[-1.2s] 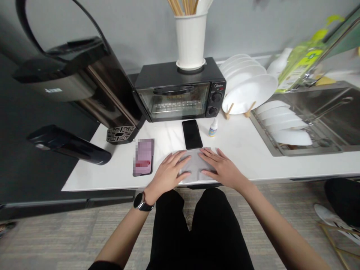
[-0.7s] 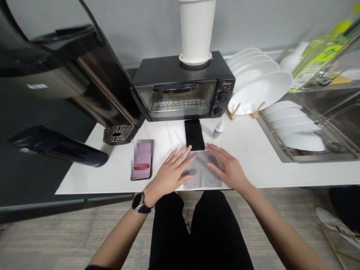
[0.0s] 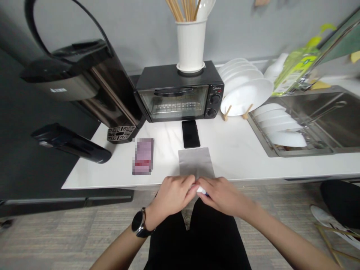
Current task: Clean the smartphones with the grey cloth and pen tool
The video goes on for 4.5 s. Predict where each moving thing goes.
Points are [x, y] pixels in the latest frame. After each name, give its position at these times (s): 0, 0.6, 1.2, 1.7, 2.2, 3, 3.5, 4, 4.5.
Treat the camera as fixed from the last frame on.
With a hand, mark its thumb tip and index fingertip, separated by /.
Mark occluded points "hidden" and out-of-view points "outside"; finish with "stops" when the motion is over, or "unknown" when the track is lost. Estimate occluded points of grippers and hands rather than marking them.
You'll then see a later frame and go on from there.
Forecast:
small white spray bottle: [202, 191] [221, 166] [203, 154] [204, 157] [204, 156] [206, 160] stops
left hand: [198, 185]/[192, 188] [178, 162]/[170, 174] [177, 155]/[171, 168] [178, 155]/[171, 168] [177, 155]/[171, 168] [176, 153]/[172, 166] stops
right hand: [196, 194]/[197, 193] [216, 170]/[211, 153] [201, 159]/[193, 152] [203, 160]/[196, 155] [204, 159]/[197, 154] [206, 163]/[198, 156] [204, 160]/[198, 154] [206, 162]/[200, 155] [205, 161]/[200, 157]

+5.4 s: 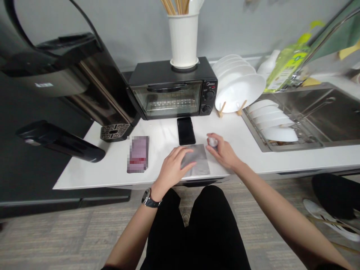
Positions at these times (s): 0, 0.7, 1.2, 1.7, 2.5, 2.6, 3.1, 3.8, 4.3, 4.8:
black smartphone: [186, 130] [186, 130] [186, 130] [184, 130] [192, 140] [192, 140] [193, 141] [193, 137] [194, 138] [192, 134]
translucent phone case with black rim: [186, 130] [186, 130] [186, 130] [184, 130] [192, 140] [192, 140] [193, 141] [193, 137] [194, 138] [193, 134]
small white spray bottle: [213, 143] [216, 120] stops
left hand: [195, 164]/[193, 154] [184, 174]/[183, 155] [187, 165]/[186, 145] [185, 145]/[180, 130] [188, 149]/[187, 132] [188, 149]/[187, 132] [189, 150]/[188, 131] [192, 149]/[186, 126] [193, 149]/[188, 128] [191, 148]/[185, 124]
right hand: [206, 148]/[204, 134] [195, 169]/[188, 153] [199, 163]/[194, 147] [204, 151]/[201, 140] [203, 124]/[194, 131] [204, 124]/[194, 132] [207, 122]/[193, 131] [208, 125]/[197, 118] [214, 127]/[198, 119] [203, 132]/[196, 127]

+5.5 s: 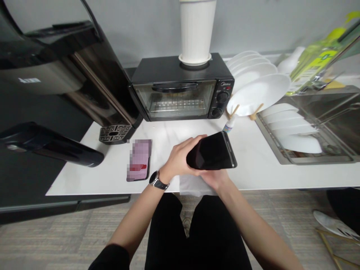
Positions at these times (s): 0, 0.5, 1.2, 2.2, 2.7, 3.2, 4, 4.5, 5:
grey cleaning cloth: [195, 184] [195, 184] [195, 184] [195, 184] [195, 184] [243, 157] [192, 168] [213, 158] [191, 170]
black smartphone: [211, 152] [206, 150] hidden [200, 138] [195, 138] stops
translucent phone case with black rim: [211, 152] [208, 152] [206, 154] [214, 160] [183, 165] [203, 165] [208, 166] [200, 167] [206, 166]
right hand: [214, 141]/[205, 143] [226, 137]/[210, 134] [224, 145]/[221, 142] [230, 148]/[226, 146] [206, 165]/[209, 162] [244, 159]/[243, 162] [181, 193]/[184, 172] [210, 179]/[215, 159] [183, 196]/[184, 175]

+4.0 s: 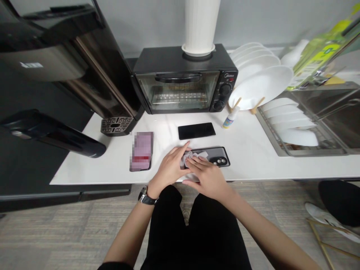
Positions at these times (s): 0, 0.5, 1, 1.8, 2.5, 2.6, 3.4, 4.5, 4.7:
grey cleaning cloth: [194, 158] [215, 149] [193, 160] [192, 156] [213, 147] [193, 155] [205, 152] [189, 155] [191, 159]
translucent phone case with black rim: [209, 157] [201, 157] [207, 157] [207, 156] [202, 157] [207, 157] [200, 157] [204, 155] [205, 156]
right hand: [183, 182]/[186, 162] [211, 169]/[216, 151] [184, 185]/[186, 165] [179, 179]/[184, 162] [191, 166]/[205, 148] [178, 172]/[188, 154] [187, 168]/[201, 152] [171, 180]/[184, 158] [192, 183]/[194, 164]

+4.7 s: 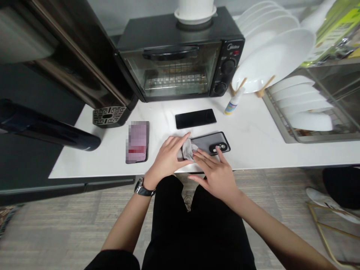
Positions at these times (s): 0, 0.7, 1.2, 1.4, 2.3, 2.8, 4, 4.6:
grey cleaning cloth: [189, 149] [185, 147] [216, 143] [185, 147] [189, 148] [210, 143] [190, 151] [186, 149]
right hand: [190, 175]/[192, 155] [168, 176]/[181, 150] [203, 159]/[214, 138] [166, 170]/[184, 146] [170, 177]/[182, 152] [193, 159]/[209, 140] [190, 176]/[194, 156] [170, 176]/[182, 149]

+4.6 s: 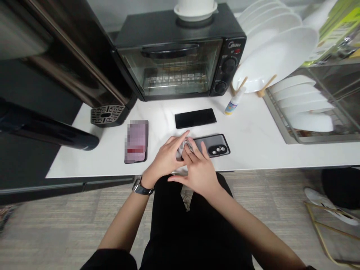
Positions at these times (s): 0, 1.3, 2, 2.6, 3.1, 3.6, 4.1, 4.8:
grey cleaning cloth: [185, 149] [216, 144] [216, 145] [211, 149] [186, 154] [207, 145] [218, 147] [219, 148]
left hand: [189, 158]/[190, 130] [195, 163]/[194, 132] stops
right hand: [169, 176]/[181, 149] [202, 160]/[213, 142] [209, 160]/[217, 145] [210, 170]/[214, 155] [176, 179]/[185, 158] [188, 164]/[200, 148] [213, 166]/[220, 151] [212, 167]/[220, 150]

